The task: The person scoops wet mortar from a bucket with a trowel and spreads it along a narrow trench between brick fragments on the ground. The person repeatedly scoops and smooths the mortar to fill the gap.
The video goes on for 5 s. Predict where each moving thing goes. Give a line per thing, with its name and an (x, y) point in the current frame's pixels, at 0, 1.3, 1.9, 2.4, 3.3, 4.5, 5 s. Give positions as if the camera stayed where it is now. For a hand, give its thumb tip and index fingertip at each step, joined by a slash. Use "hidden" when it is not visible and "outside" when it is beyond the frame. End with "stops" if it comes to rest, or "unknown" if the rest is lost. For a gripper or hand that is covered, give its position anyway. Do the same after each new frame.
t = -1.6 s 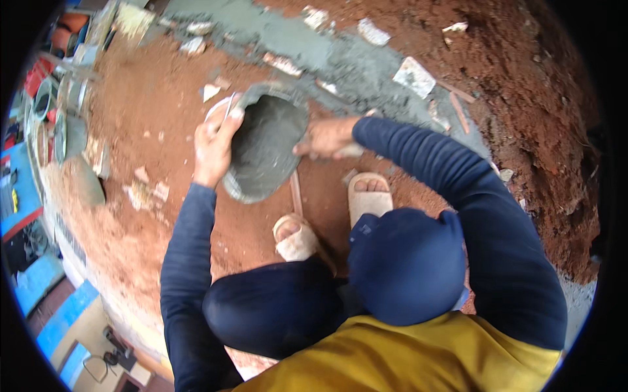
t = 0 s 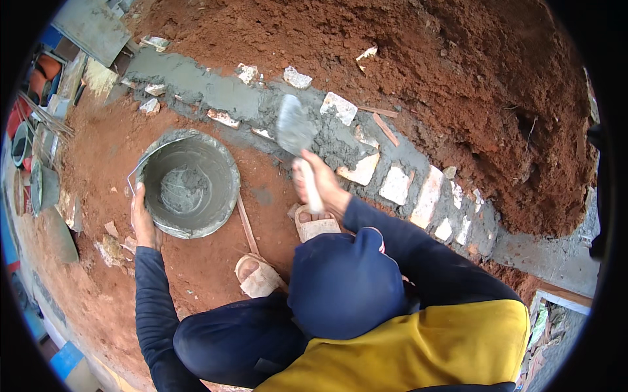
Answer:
white mortar-coated bucket: (186, 184) (167, 161) (169, 156) (153, 156) (156, 163) (119, 112) (168, 14)
trowel with pale handle: (297, 142) (154, 116) (203, 149) (249, 147) (209, 190) (457, 211) (449, 318)
left hand: (140, 185)/(149, 177) (113, 142)/(120, 128) (139, 127)/(135, 97) (108, 154)/(106, 139) (135, 143)/(125, 119) (96, 162)/(101, 164) (148, 48)/(140, 56)
right hand: (309, 149)/(298, 166) (202, 125)/(199, 113) (216, 154)/(236, 162) (290, 159)/(287, 187) (229, 185)/(245, 199) (472, 252)/(476, 253) (441, 369)/(448, 374)

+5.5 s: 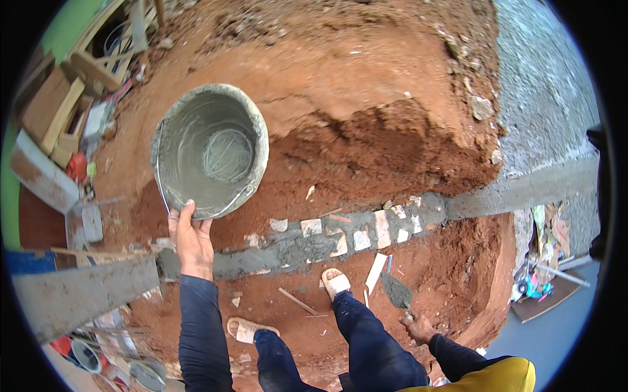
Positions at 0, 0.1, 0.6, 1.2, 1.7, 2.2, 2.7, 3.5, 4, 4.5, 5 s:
white mortar-coated bucket: (211, 151) (267, 87) (441, 60) (442, 62) (442, 62) (442, 62) (442, 62) (442, 62) (442, 62) (442, 62) hidden
pale green mortar bucket: (147, 375) (147, 375) (147, 375) (147, 375) (147, 375) (147, 375) (157, 375) (304, 336) (347, 300) (343, 295) (341, 297)
trowel with pale handle: (399, 296) (404, 293) (438, 301) (419, 284) (377, 226) (387, 274) (354, 286) (458, 316) (457, 295) (395, 255) (308, 257)
left hand: (192, 204)/(185, 199) (232, 139)/(224, 134) (432, 66)/(416, 60) (334, 223)/(337, 238) outside (158, 391)/(164, 391) (153, 389)/(158, 383) (281, 358)/(288, 360) (341, 304)/(344, 306) (339, 314)/(345, 313) (329, 318)/(329, 322)
right hand: (401, 320)/(406, 321) (404, 318)/(408, 320) (434, 316)/(429, 316) (419, 296)/(417, 300) (389, 239)/(396, 246) (392, 282)/(404, 281) (379, 311)/(377, 303) (458, 329)/(459, 333) (463, 310)/(462, 311) (403, 263)/(405, 268) (307, 262)/(308, 271)

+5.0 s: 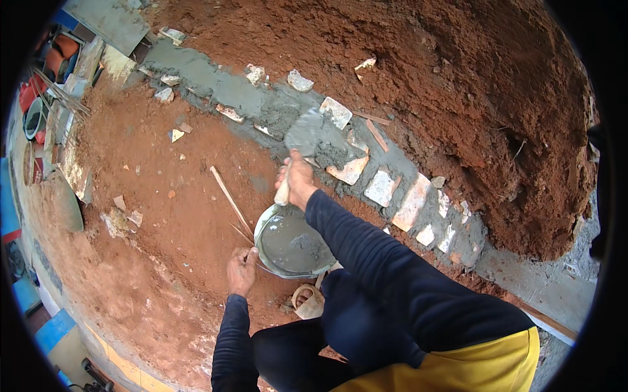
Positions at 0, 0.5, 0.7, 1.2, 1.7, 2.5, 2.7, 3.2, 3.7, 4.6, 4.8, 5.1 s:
pale green mortar bucket: (296, 240) (301, 233) (301, 231) (312, 223) (313, 223) (310, 226) (308, 226) (300, 231) (296, 232) (305, 228) stops
trowel with pale handle: (301, 142) (311, 138) (348, 157) (333, 241) (333, 241) (332, 245) (330, 245) (352, 203) (378, 171) (354, 205) (338, 209) (331, 241)
left hand: (255, 251)/(252, 257) (255, 244)/(257, 248) (257, 242)/(260, 247) (275, 230)/(278, 240) (276, 231)/(277, 242) (271, 233)/(271, 245) (268, 234)/(269, 246) (258, 237)/(261, 247) (254, 239)/(257, 248) (264, 236)/(262, 245) (270, 234)/(266, 244) (272, 234)/(271, 243)
right hand: (294, 148)/(286, 162) (309, 150)/(312, 161) (349, 172)/(352, 183) (340, 243)/(347, 233) (345, 252)/(353, 246) (341, 257)/(349, 252) (342, 258)/(350, 255) (376, 228)/(378, 229) (378, 201)/(381, 201) (383, 224)/(391, 214) (351, 229)/(356, 215) (336, 248)/(344, 239)

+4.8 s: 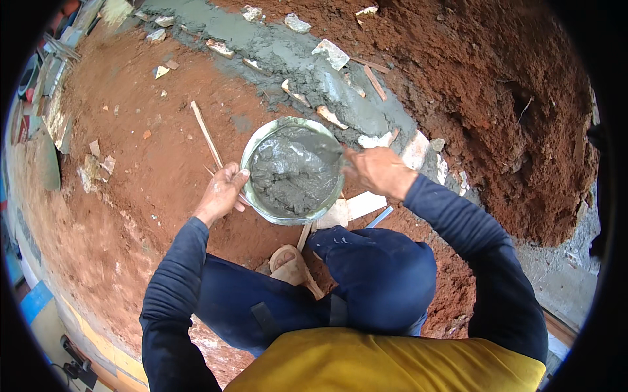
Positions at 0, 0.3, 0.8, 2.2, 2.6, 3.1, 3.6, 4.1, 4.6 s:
trowel with pale handle: (329, 148) (318, 188) (312, 183) (379, 140) (368, 126) (344, 144) (324, 194) (314, 190) (381, 170)
left hand: (247, 172)/(242, 185) (249, 171)/(247, 184) (242, 172)/(243, 179) (230, 175)/(231, 184) (235, 173)/(237, 182) (247, 170)/(245, 181) (255, 163)/(248, 178) (248, 160)/(245, 171) (230, 163)/(236, 169)
right hand: (343, 172)/(349, 159) (323, 194)/(334, 189) (338, 206)/(341, 205) (383, 159)/(371, 171) (373, 145)/(362, 156) (374, 177)/(383, 168) (331, 198)/(339, 202) (324, 199)/(334, 200) (396, 207)/(395, 204)

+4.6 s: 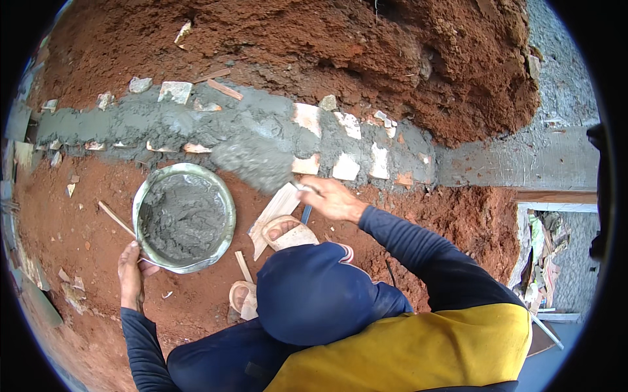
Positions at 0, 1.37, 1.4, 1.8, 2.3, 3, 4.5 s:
trowel with pale handle: (267, 169) (205, 171) (205, 173) (228, 208) (224, 230) (378, 149) (235, 197)
left hand: (135, 242)/(145, 243) (152, 235)/(156, 241) (153, 234)/(157, 240) (159, 235)/(162, 239) (155, 244)/(159, 244) (141, 249)/(145, 256) (174, 241)/(173, 244)
right hand: (302, 196)/(305, 193) (232, 181)/(237, 164) (228, 187)/(232, 170) (229, 214)/(238, 200) (237, 230)/(250, 235) (385, 178)/(385, 180) (253, 199)/(266, 189)

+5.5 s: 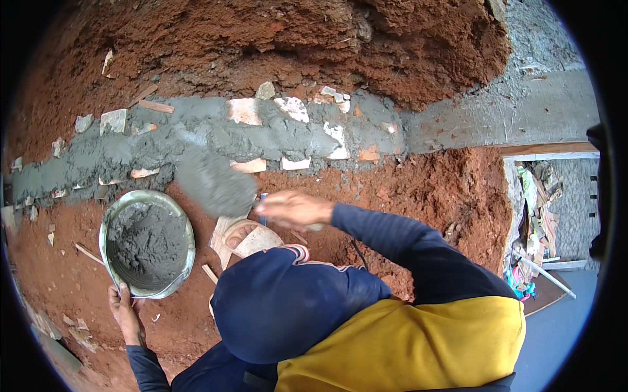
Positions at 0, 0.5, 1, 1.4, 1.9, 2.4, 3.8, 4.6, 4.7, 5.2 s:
pale green mortar bucket: (147, 244) (145, 246) (143, 245) (145, 245) (162, 233) (156, 237) (143, 242) (141, 246) (142, 245) (146, 243)
trowel with pale handle: (228, 189) (365, 124) (363, 140) (361, 143) (198, 180) (167, 191) (292, 154) (382, 145) (383, 143) (385, 154)
left hand: (121, 283)/(124, 290) (119, 285)/(122, 290) (118, 284)/(120, 286) (119, 284)/(121, 285) (147, 265)/(146, 268) (144, 268)/(145, 269) (118, 279)/(122, 284) (117, 283)/(121, 290) (118, 285)/(122, 290) (121, 278)/(121, 270)
right hand: (261, 210)/(267, 219) (366, 155)/(371, 155) (365, 152)/(357, 166) (366, 156)/(359, 171) (223, 194)/(222, 178) (205, 180)/(206, 170) (323, 191)/(317, 194) (388, 157)/(379, 167) (389, 151)/(380, 163) (389, 166)/(381, 181)

